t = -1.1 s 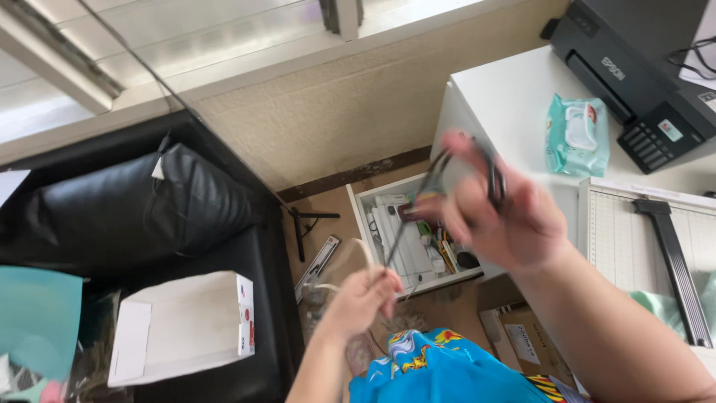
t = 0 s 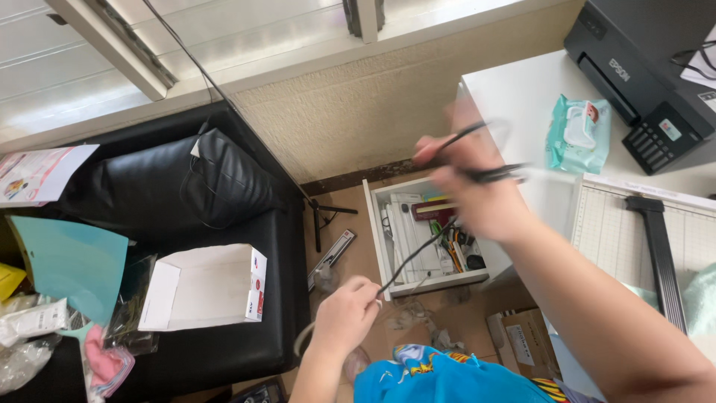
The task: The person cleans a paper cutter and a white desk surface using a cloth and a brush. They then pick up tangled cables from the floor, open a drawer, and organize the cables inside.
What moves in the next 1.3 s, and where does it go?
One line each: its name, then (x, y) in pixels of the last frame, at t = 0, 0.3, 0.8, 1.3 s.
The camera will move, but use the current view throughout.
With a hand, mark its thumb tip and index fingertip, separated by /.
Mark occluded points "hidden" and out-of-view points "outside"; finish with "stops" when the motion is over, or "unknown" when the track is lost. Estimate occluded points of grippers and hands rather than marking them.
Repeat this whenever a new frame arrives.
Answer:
tangled black and white cables: (459, 196) (382, 322) (347, 315) (317, 341)
left hand: (376, 307)/(379, 303) (294, 271)/(307, 266) (346, 362)/(331, 274) (299, 353)/(329, 298)
right hand: (438, 176)/(425, 164) (398, 332)/(392, 353) (330, 321)/(327, 298) (318, 373)/(302, 320)

